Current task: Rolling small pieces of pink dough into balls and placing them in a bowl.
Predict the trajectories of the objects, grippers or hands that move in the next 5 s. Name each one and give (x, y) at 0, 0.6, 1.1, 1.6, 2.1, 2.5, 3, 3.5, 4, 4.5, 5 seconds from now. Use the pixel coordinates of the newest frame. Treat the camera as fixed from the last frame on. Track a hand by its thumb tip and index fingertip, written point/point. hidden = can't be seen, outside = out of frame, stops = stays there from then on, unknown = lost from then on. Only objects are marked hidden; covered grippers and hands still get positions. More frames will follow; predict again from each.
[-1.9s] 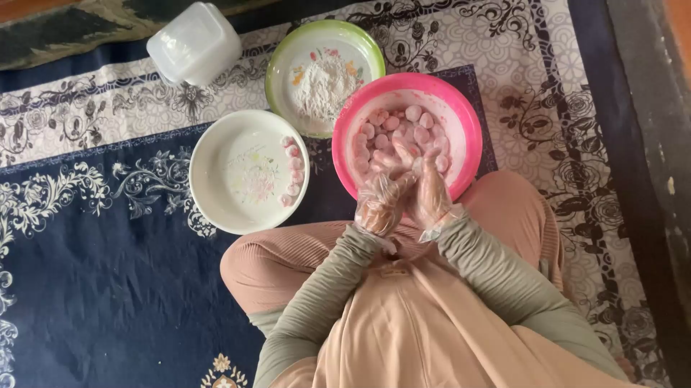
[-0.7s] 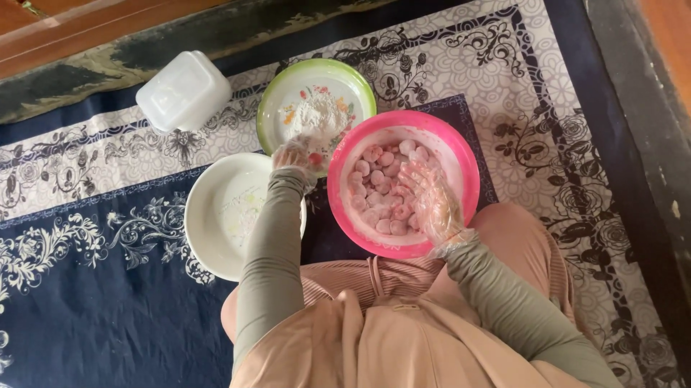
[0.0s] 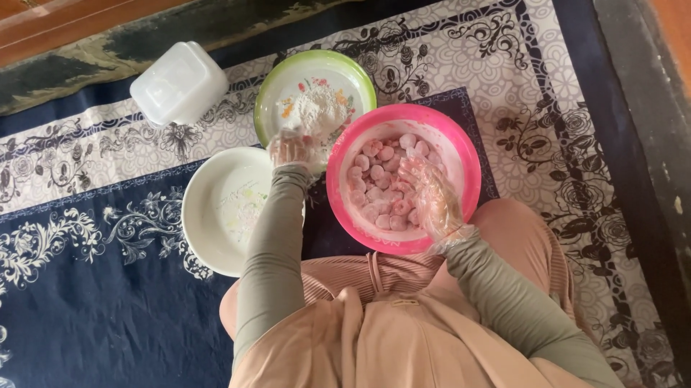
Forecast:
small pink dough ball: hidden hidden hidden hidden hidden (311, 139) (305, 143) hidden hidden hidden (273, 165)
left hand: (303, 149)/(298, 130) (310, 165)/(308, 145) (317, 147)/(291, 127) (293, 157)/(285, 138) (319, 132)/(307, 116) (300, 120)/(312, 114) (304, 118)/(310, 121) (285, 120)/(301, 138) (272, 144)/(256, 143) (280, 182)/(274, 168) (274, 174)/(270, 168)
right hand: (438, 167)/(415, 159) (435, 169)/(414, 162) (432, 170)/(414, 162) (422, 172)/(410, 164) (416, 174)/(410, 161) (414, 173)/(407, 161) (419, 169)/(411, 159) (428, 167)/(423, 158) (487, 182)/(483, 174) (422, 156)/(424, 150) (422, 151)/(428, 145)

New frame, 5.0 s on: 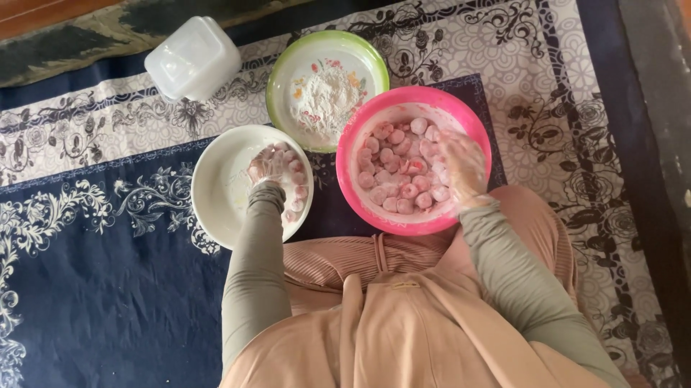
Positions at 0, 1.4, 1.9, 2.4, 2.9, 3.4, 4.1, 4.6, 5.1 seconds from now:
left hand: (282, 158)/(278, 151) (401, 176)/(386, 149) (400, 185)/(399, 181) (390, 174)/(391, 174) (401, 175)/(377, 149) (402, 175)/(394, 149) (409, 182)/(403, 164) (404, 181)/(408, 184) (397, 176)/(392, 159)
right hand: (436, 136)/(442, 131) (394, 180)/(401, 166) (397, 174)/(401, 163) (405, 165)/(409, 167) (398, 173)/(399, 162) (394, 178)/(396, 158) (406, 163)/(405, 164) (405, 159)/(406, 166) (396, 165)/(397, 165)

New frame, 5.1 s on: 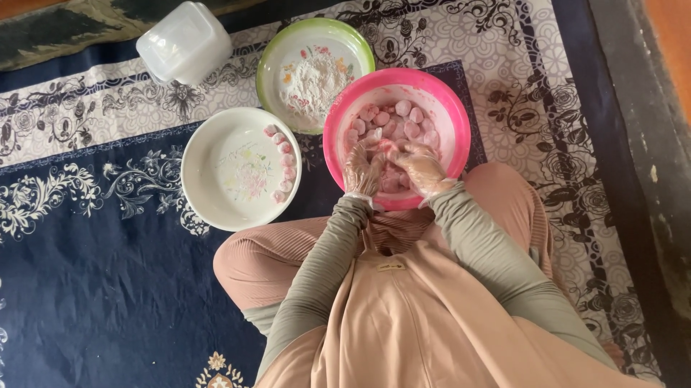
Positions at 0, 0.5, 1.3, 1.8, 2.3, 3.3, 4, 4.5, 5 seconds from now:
left hand: (386, 155)/(381, 139) (379, 156)/(378, 138) (395, 152)/(394, 151) (369, 150)/(374, 156) (373, 145)/(381, 148) (373, 147)/(356, 134) (374, 144)/(375, 146) (372, 141)/(375, 140) (403, 153)/(392, 128)
right hand: (385, 144)/(386, 145) (387, 143)/(384, 148) (379, 162)/(386, 151) (390, 152)/(387, 153) (407, 135)/(408, 138) (373, 151)/(388, 136) (385, 152)/(384, 154) (395, 146)/(393, 147) (398, 139)/(397, 137)

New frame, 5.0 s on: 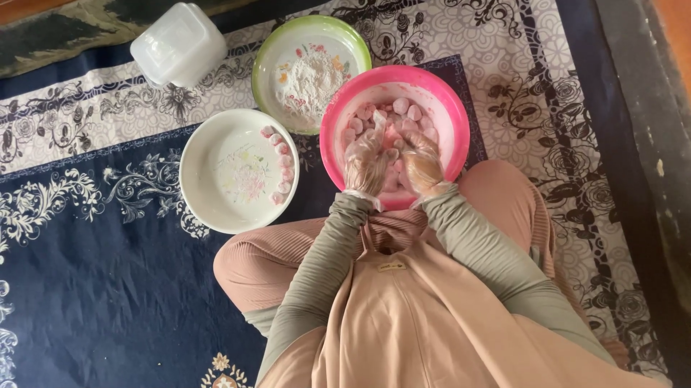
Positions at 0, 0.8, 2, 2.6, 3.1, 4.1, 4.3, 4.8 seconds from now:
soft lump of pink dough: (391, 139) (388, 144) (394, 144) (370, 142) (389, 148) (396, 142) (394, 141) (378, 140)
left hand: (400, 153)/(389, 129) (392, 156)/(383, 148) (398, 156)/(394, 160) (379, 149)/(370, 138) (397, 158)/(391, 148) (402, 159)/(389, 135) (401, 159)/(388, 143) (374, 145)/(375, 141)
right hand: (395, 139)/(394, 137) (380, 141)/(381, 137) (389, 131)/(393, 133) (382, 152)/(388, 120) (382, 152)/(379, 147) (395, 139)/(397, 149) (385, 136)/(393, 147) (368, 154)/(378, 155)

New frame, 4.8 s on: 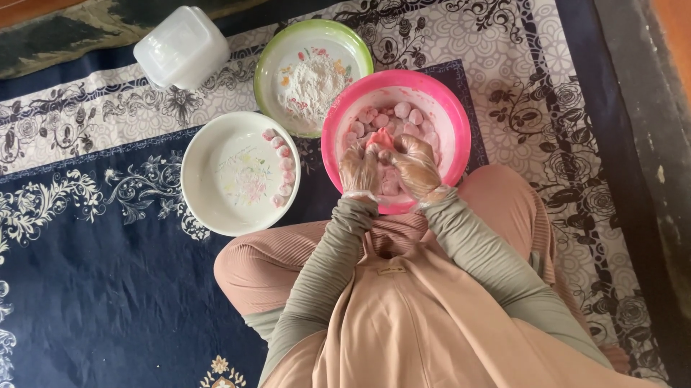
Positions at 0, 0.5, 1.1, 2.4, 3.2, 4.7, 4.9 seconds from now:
soft lump of pink dough: (380, 141) (375, 147) (383, 147) (390, 146) (386, 153) (391, 146) (396, 146)
left hand: (376, 146)/(377, 142) (360, 141)/(368, 140) (365, 136)/(371, 128) (393, 156)/(386, 144) (367, 137)/(372, 141) (397, 155)/(385, 163) (403, 156)/(392, 165)
right hand: (369, 155)/(380, 156) (374, 158)/(379, 158) (385, 149)/(388, 143) (385, 140)/(383, 136) (397, 144)/(397, 150) (386, 142)/(389, 140) (394, 136)/(391, 139)

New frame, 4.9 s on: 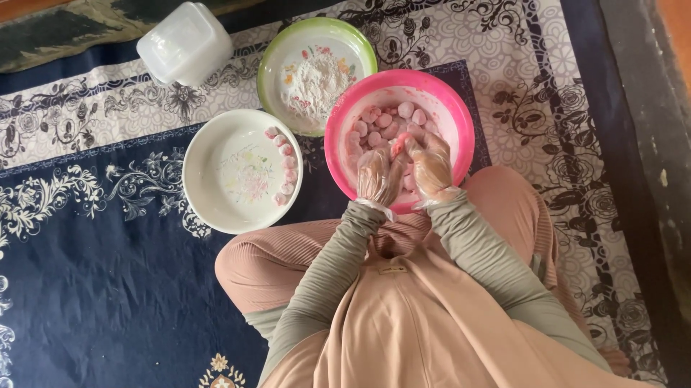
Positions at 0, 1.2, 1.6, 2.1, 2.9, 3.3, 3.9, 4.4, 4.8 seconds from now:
left hand: (407, 155)/(396, 163) (391, 137)/(393, 139) (374, 140)/(379, 137) (372, 140)/(374, 129) (408, 156)/(392, 135) (414, 160)/(403, 144) (394, 142)/(367, 133) (387, 141)/(379, 132) (378, 144)/(375, 137)
right hand: (398, 134)/(394, 137) (386, 139)/(391, 126) (399, 136)/(400, 134) (397, 132)/(395, 132) (405, 132)/(406, 135) (411, 126)/(413, 139) (388, 148)/(404, 143) (386, 155)/(398, 123) (387, 155)/(392, 146)

